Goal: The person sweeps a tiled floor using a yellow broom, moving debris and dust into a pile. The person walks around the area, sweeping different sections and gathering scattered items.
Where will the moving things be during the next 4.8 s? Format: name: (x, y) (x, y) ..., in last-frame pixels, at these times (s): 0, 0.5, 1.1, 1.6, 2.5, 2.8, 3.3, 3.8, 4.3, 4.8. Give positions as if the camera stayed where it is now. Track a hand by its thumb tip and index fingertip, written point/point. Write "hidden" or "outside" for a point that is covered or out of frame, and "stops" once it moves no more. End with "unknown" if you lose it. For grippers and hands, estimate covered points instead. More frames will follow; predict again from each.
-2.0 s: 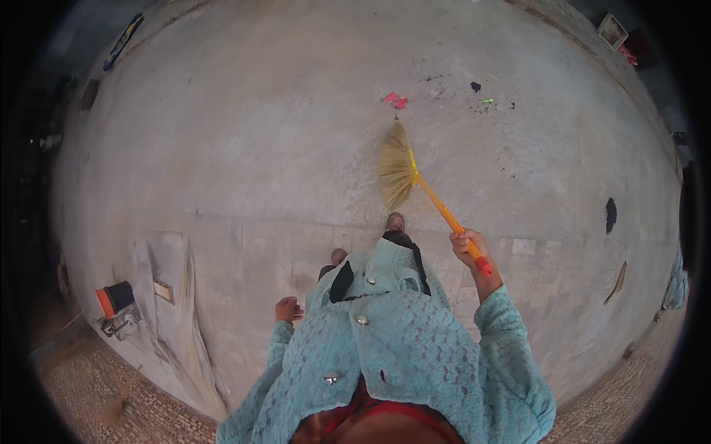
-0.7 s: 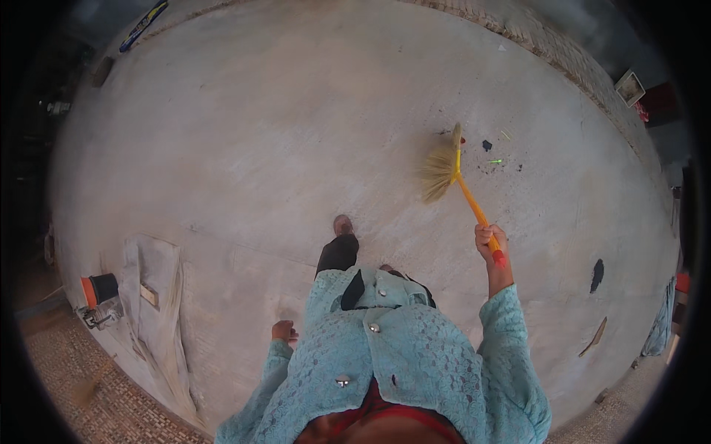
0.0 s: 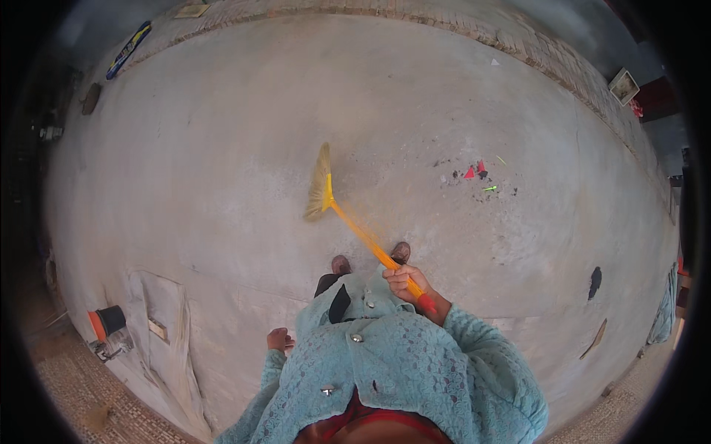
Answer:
yellow straw broom: (345, 219) (454, 190) (426, 225) (475, 207) (386, 197) (435, 181) (355, 152) (323, 221) (390, 203) (344, 210)
left hand: (283, 326)/(285, 325) (296, 303)/(297, 304) (304, 287)/(305, 288) (302, 301)/(303, 300) (302, 292)/(303, 292) (352, 247)/(355, 248) (345, 264)/(342, 257) (330, 300)/(325, 298) (337, 313)/(342, 301) (339, 298)/(334, 293)
right hand: (399, 272)/(396, 272) (480, 234)/(476, 231) (459, 296)/(452, 282) (481, 280)/(479, 264) (427, 241)/(422, 239) (433, 237)/(432, 228) (387, 236)/(384, 221) (426, 280)/(428, 268) (421, 286)/(422, 273) (424, 285)/(422, 278)

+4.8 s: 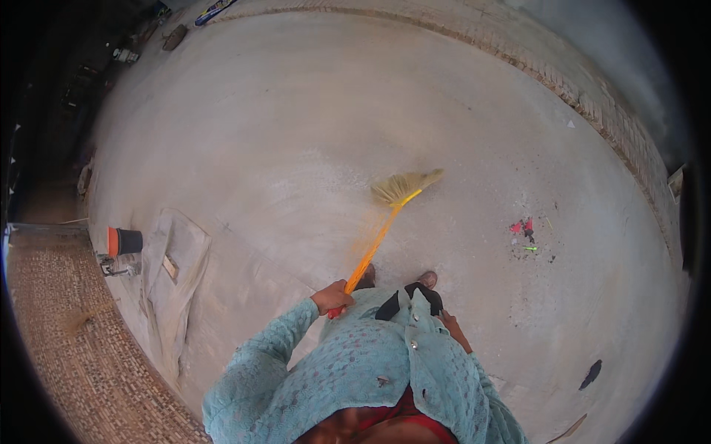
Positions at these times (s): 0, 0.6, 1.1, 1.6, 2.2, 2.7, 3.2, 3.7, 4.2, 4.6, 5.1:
yellow straw broom: (389, 223) (431, 204) (398, 215) (394, 154) (333, 115) (387, 122) (274, 98) (215, 129) (281, 92) (346, 90) (250, 95)
left hand: (355, 302)/(351, 295) (386, 295)/(387, 290) (393, 279)/(389, 279) (380, 248)/(378, 243) (357, 171)/(353, 174) (382, 181)/(381, 184) (299, 155)/(298, 156) (248, 127)/(248, 130) (313, 123)/(306, 126) (322, 158)/(321, 147) (277, 131)/(274, 131)
right hand: (436, 318)/(436, 311) (450, 310)/(451, 304) (465, 305)/(464, 296) (469, 224)/(469, 215) (487, 251)/(487, 245) (501, 195)/(498, 192) (495, 160)/(493, 157) (501, 167)/(503, 169) (449, 153)/(450, 156) (453, 149)/(455, 154) (448, 162)/(449, 162)

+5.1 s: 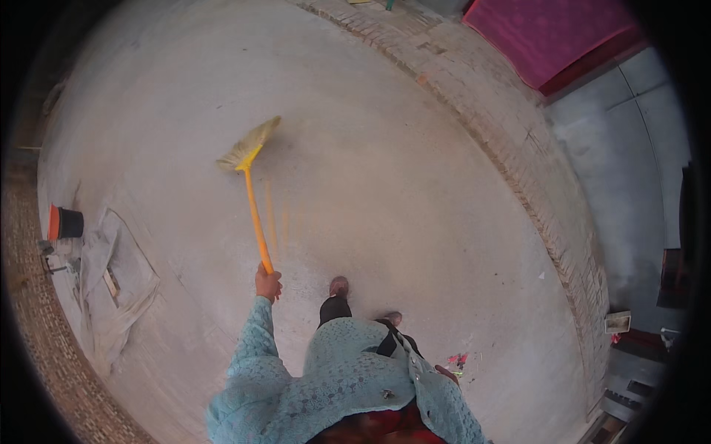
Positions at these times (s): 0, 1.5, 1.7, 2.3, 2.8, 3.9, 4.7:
yellow straw broom: (250, 190) (509, 322) (486, 324) (516, 367) (486, 341) (516, 310) (557, 322)
left hand: (278, 274)/(273, 266) (473, 323)/(469, 323) (443, 306)/(438, 304) (439, 300)/(433, 297) (429, 300)/(424, 295) (452, 247)/(449, 246) (459, 262)/(457, 259)
right hand: (434, 378)/(434, 373) (498, 342)/(496, 339) (480, 348)/(478, 347) (496, 386)/(498, 379) (482, 364)/(480, 361) (512, 321)/(512, 322) (541, 342)/(540, 336)

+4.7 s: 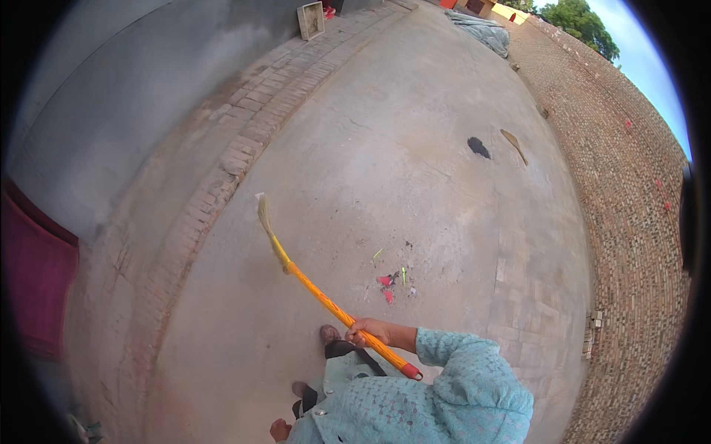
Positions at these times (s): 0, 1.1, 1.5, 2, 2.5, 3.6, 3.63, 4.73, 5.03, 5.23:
yellow straw broom: (314, 291) (312, 256) (323, 292) (282, 259) (218, 349) (287, 210) (278, 223) (277, 164) (292, 142) (292, 124)
left hand: (287, 421)/(285, 424) (281, 428)/(281, 426) (280, 424)/(278, 423) (286, 409)/(287, 407) (284, 421)/(283, 419) (245, 364)/(245, 364) (244, 362)/(243, 361) (226, 303)/(225, 306) (210, 259)/(212, 262) (202, 248)/(203, 252)
right hand: (352, 333)/(342, 322) (358, 294)/(359, 298) (354, 297)/(355, 301) (344, 288)/(330, 285) (266, 337)/(263, 343) (330, 238)/(325, 236) (327, 243)/(321, 241) (306, 175)/(305, 177) (309, 151)/(308, 153) (306, 141)/(305, 141)

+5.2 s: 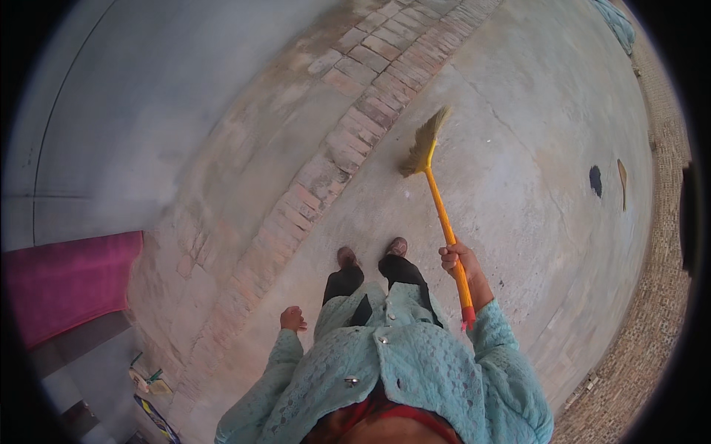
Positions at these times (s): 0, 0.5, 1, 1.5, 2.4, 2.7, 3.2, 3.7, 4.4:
yellow straw broom: (437, 195) (448, 164) (462, 168) (494, 153) (519, 112) (548, 130) (541, 215) (490, 183) (540, 192)
left hand: (300, 311)/(300, 308) (306, 292)/(304, 288) (318, 260)/(316, 256) (327, 217)/(323, 215) (367, 125)/(364, 127) (410, 96)/(408, 98) (440, 85)/(438, 89) (441, 69)/(439, 73) (484, 92)/(482, 97)
right hand: (450, 246)/(448, 233) (465, 194)/(462, 192) (490, 221)/(480, 209) (499, 191)/(497, 183) (516, 137)/(514, 134) (543, 168)/(540, 166) (518, 209)/(519, 219) (479, 178)/(475, 178) (510, 189)/(514, 200)

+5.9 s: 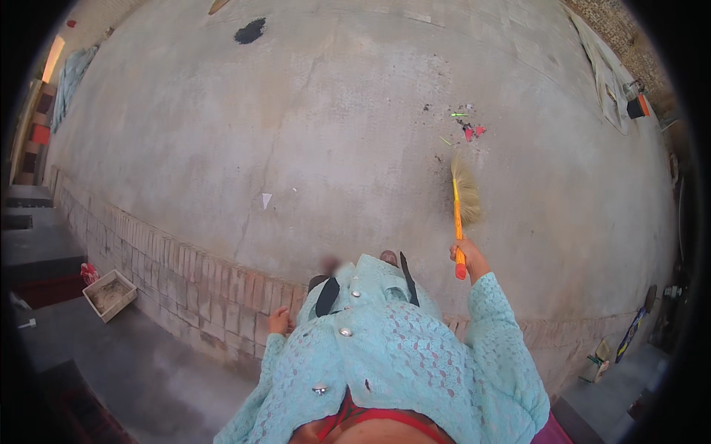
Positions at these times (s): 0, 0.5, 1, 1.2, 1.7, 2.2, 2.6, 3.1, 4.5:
yellow straw broom: (458, 212) (338, 190) (453, 201) (467, 218) (361, 193) (490, 203) (459, 189) (354, 131) (376, 81)
left hand: (288, 312)/(287, 308) (288, 312)/(289, 309) (296, 308)/(296, 305) (297, 307)/(298, 303) (291, 305)/(291, 301) (298, 288)/(301, 287) (296, 297)/(296, 294) (306, 263)/(308, 261) (330, 233)/(330, 233)
right hand: (453, 244)/(458, 237) (367, 228)/(361, 211) (456, 266)/(464, 244) (461, 258)/(465, 248) (400, 258)/(399, 233) (479, 255)/(486, 240) (455, 222)/(457, 216) (394, 183)/(394, 162) (427, 124)/(420, 114)

